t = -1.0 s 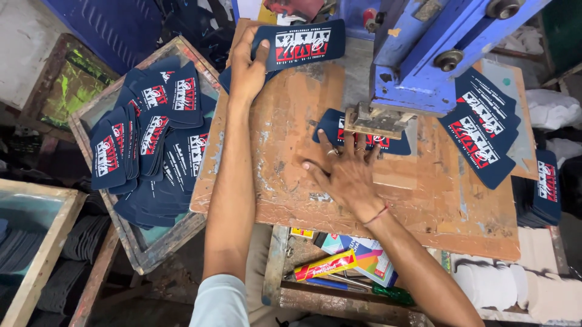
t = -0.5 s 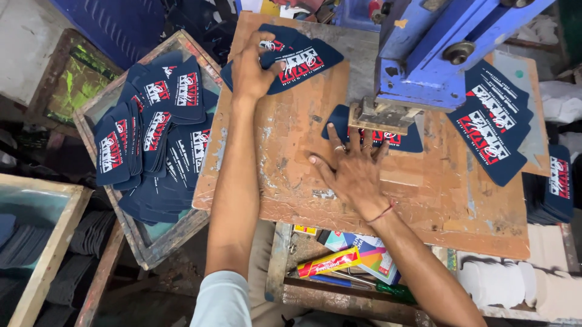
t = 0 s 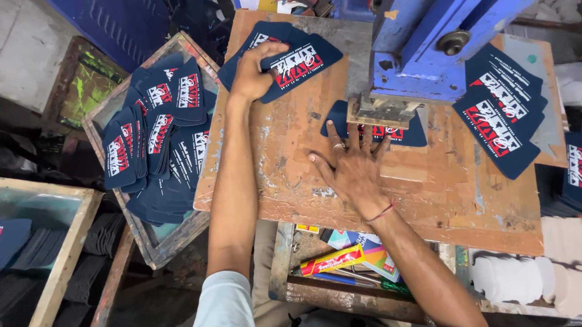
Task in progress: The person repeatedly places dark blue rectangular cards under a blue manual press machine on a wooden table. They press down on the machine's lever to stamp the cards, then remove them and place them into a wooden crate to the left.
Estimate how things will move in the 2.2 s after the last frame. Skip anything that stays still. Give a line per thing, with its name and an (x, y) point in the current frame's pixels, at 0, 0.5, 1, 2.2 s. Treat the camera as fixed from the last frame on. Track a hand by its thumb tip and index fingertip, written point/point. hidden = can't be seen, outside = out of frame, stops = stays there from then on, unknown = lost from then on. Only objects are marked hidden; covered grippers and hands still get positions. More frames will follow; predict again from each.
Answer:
left hand: (273, 75)/(282, 47) (279, 82)/(283, 54) (267, 77)/(280, 53) (288, 84)/(269, 45)
right hand: (313, 158)/(330, 123) (313, 157)/(331, 125) (312, 157)/(329, 125) (325, 184)/(338, 149)

